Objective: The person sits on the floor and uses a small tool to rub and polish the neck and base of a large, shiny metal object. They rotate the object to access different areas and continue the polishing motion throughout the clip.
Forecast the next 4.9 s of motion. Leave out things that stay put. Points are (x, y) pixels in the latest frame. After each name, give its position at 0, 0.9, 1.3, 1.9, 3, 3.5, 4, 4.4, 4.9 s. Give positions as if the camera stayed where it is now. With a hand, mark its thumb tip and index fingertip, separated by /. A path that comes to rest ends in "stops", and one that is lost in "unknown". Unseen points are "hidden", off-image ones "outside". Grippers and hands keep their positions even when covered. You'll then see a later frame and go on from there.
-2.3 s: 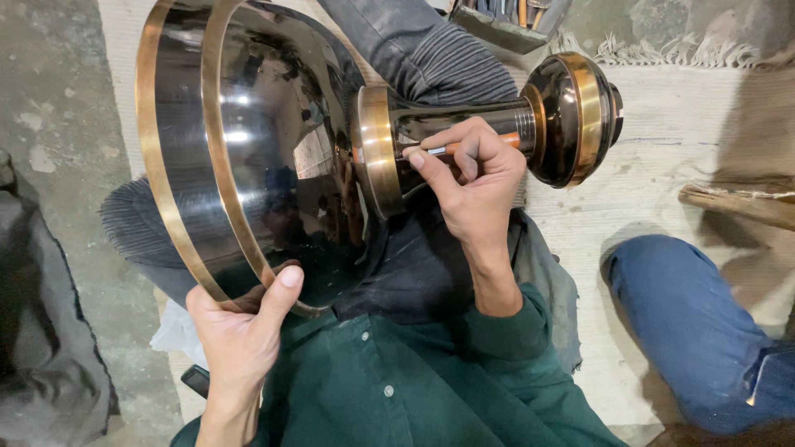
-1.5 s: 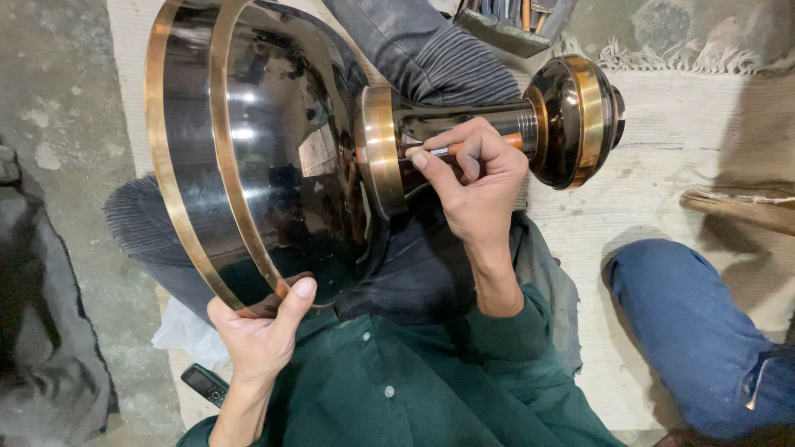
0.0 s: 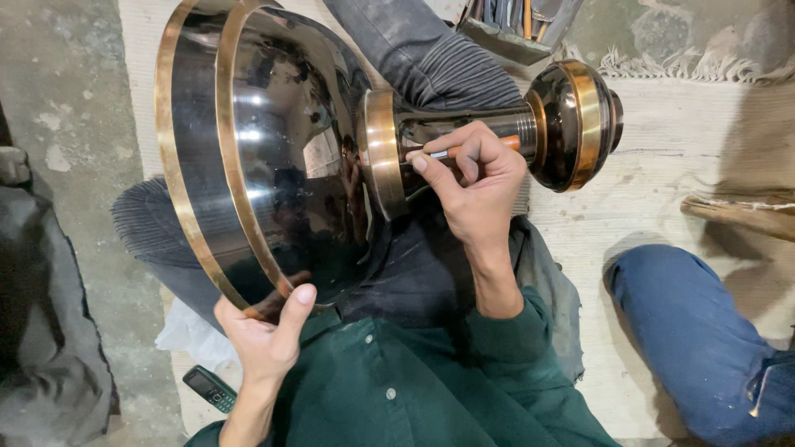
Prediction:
left hand: (306, 286)/(291, 278) (322, 296)/(314, 299) (319, 296)/(311, 298) (313, 292)/(305, 288) (309, 290)/(305, 291) (294, 276)/(287, 271) (302, 289)/(289, 279) (278, 265)/(276, 262) (302, 289)/(291, 275)

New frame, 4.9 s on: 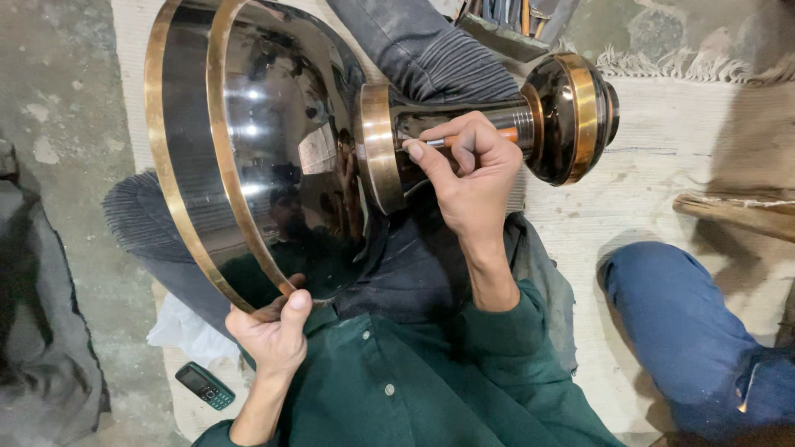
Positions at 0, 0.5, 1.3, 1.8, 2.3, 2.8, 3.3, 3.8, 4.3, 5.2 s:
small orange-handled tool: (457, 140) (457, 143) (456, 143) (456, 141) (455, 141) (458, 142) (454, 143) (454, 144) (453, 142) (511, 173)
left hand: (301, 289)/(289, 275) (271, 269)/(270, 261) (276, 283)/(273, 272) (278, 287)/(274, 270) (285, 295)/(283, 279) (269, 277)/(275, 279) (289, 294)/(274, 275) (270, 275)/(269, 270) (292, 294)/(276, 275) (285, 277)/(279, 269)
right hand: (413, 146)/(465, 171) (415, 149)/(465, 174) (412, 149)/(462, 175) (412, 145)/(461, 171) (411, 149)/(463, 174) (413, 147)/(464, 173) (411, 150)/(463, 175) (412, 150)/(464, 176) (410, 148)/(462, 174) (477, 179)/(503, 191)

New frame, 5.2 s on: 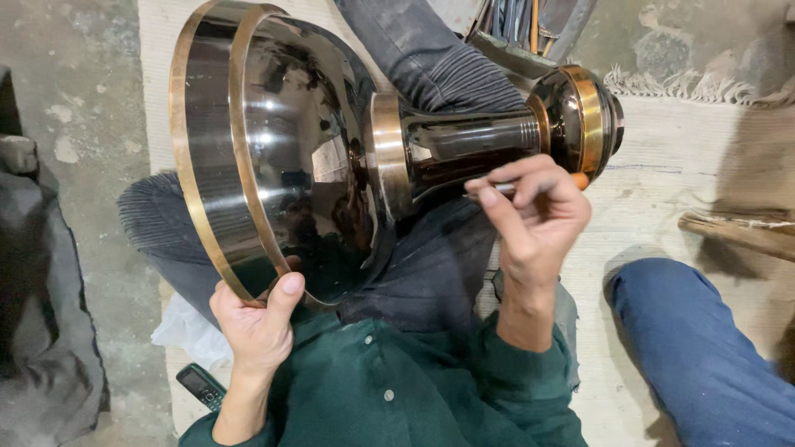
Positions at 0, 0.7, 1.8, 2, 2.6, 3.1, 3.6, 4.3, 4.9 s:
dark metal vase with brass bands: (330, 155) (325, 165) (236, 209) (232, 214) (260, 175) (261, 188) (368, 153) (359, 157) (361, 153)
small orange-handled tool: (522, 186) (624, 266) (545, 392) (541, 396) (567, 335) (611, 303) (613, 271) (634, 220) (501, 163)
left hand: (297, 275)/(291, 267) (211, 212)/(226, 188) (50, 148)/(65, 124) (58, 143)/(63, 128) unknown
right hand: (489, 190)/(513, 203) (614, 228)/(592, 229) (478, 362)/(485, 364) (476, 370)/(487, 374) (531, 300)/(530, 295) (594, 262)/(582, 257) (623, 229)/(602, 235) (587, 212)/(656, 169) (460, 159)/(493, 123)

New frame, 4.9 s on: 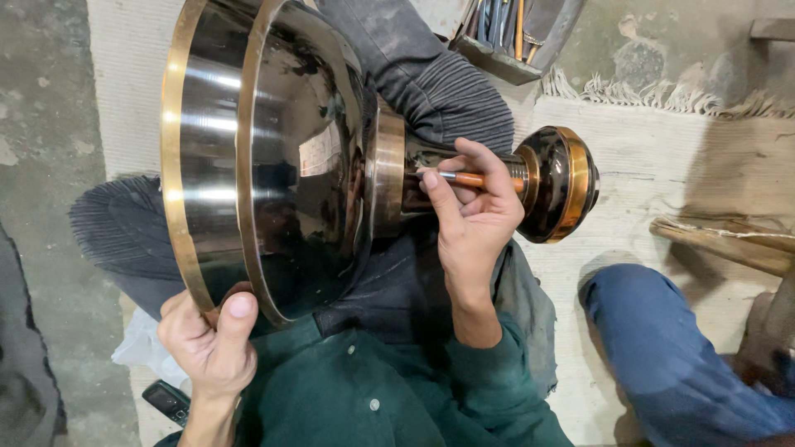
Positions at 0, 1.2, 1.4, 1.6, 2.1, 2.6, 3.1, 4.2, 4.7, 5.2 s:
left hand: (246, 292)/(248, 282) (256, 315)/(259, 308) (258, 318)/(256, 318) (269, 330)/(260, 332) (281, 326)/(270, 307) (283, 323)/(271, 308) (289, 326)/(267, 317) (276, 322)/(252, 287) (285, 307)/(260, 286) (279, 300)/(258, 281)
right hand: (429, 175)/(460, 141) (437, 174)/(464, 167) (435, 175)/(465, 175) (437, 175)/(464, 178) (439, 173)/(466, 183) (436, 170)/(465, 189) (438, 170)/(468, 188) (430, 166)/(461, 189) (429, 166)/(466, 188) (430, 165)/(469, 187)

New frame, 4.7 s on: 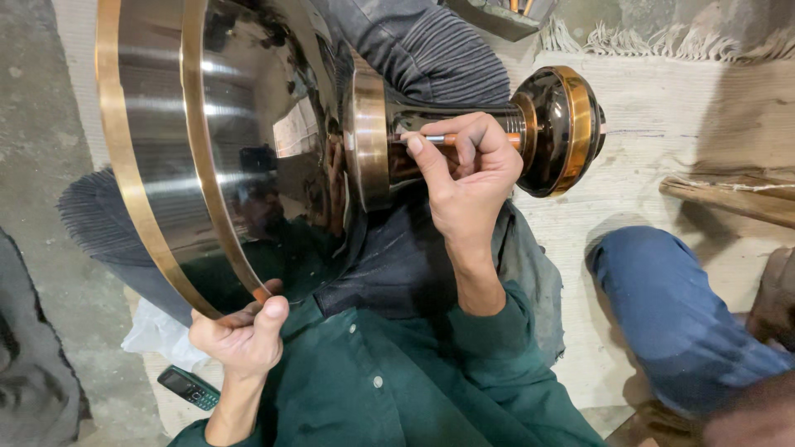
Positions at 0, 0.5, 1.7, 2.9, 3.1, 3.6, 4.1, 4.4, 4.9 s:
left hand: (275, 297)/(248, 276) (264, 291)/(243, 272) (289, 291)/(254, 274) (290, 286)/(274, 282) (285, 280)/(273, 278) (277, 290)/(254, 272) (283, 292)/(272, 278) (270, 279)/(263, 269) (292, 293)/(272, 277)

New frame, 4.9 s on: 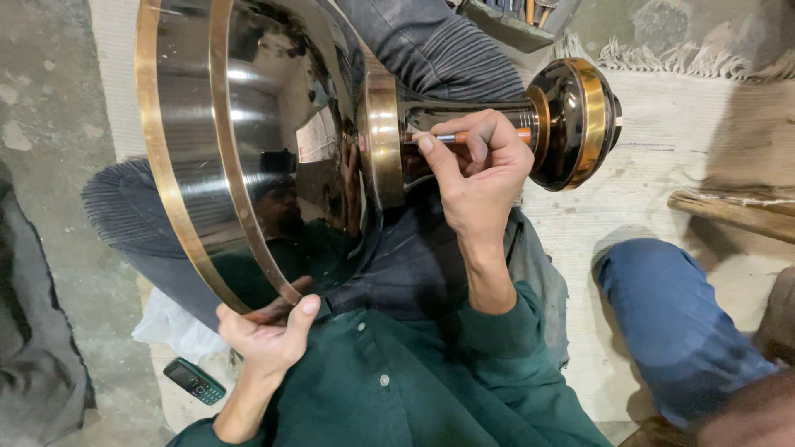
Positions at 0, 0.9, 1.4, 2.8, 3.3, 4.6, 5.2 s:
left hand: (305, 290)/(286, 274) (291, 278)/(262, 256) (292, 278)/(276, 266) (292, 278)/(274, 269) (307, 287)/(295, 284) (316, 290)/(303, 293) (310, 287)/(300, 284)

